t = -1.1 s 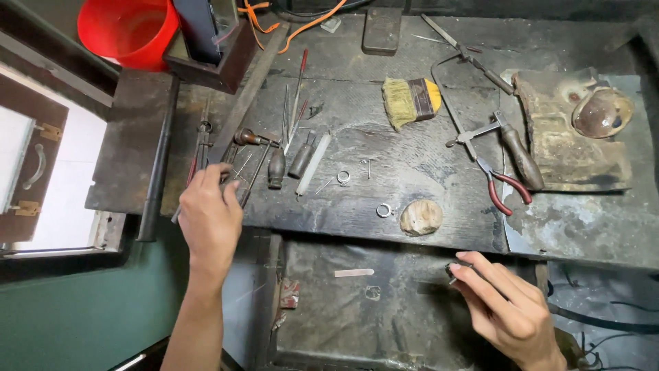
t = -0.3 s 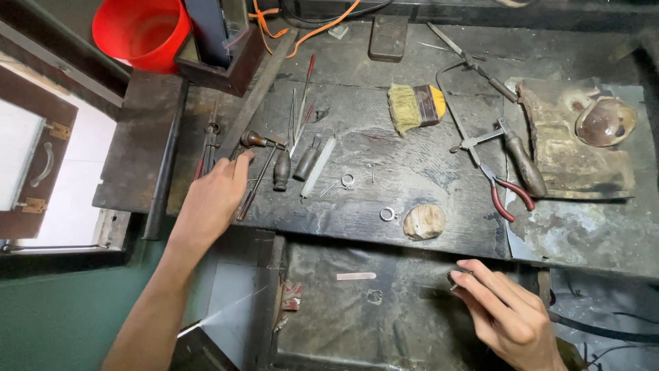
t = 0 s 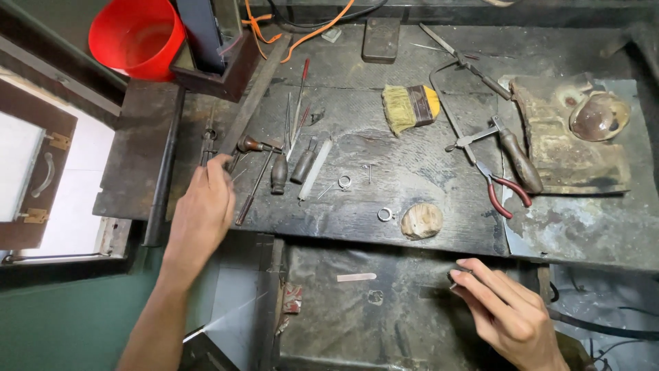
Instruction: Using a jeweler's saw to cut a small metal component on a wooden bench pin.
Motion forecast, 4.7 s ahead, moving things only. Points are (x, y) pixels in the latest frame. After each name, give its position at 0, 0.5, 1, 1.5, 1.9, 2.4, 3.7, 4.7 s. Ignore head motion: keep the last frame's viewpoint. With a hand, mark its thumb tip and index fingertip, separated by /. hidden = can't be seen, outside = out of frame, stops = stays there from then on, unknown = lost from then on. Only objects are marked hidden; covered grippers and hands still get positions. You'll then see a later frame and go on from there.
dark rotary tool handpiece: (456, 277) (457, 281) (453, 282) (455, 277) (458, 265) (455, 262) (440, 242) (436, 241)
left hand: (223, 194)/(231, 167) (320, 181)/(324, 166) (310, 192)/(314, 179) (310, 196)/(313, 178) (420, 248)/(421, 241) (429, 254)/(432, 249) (417, 244)/(416, 242) (432, 261)/(417, 230)
right hand: (458, 289)/(456, 273) (458, 291)/(459, 276) (456, 292)/(455, 276) (458, 285)/(460, 270) (459, 274)/(469, 255) (456, 271)/(465, 253) (457, 246)/(446, 231) (438, 251)/(443, 243)

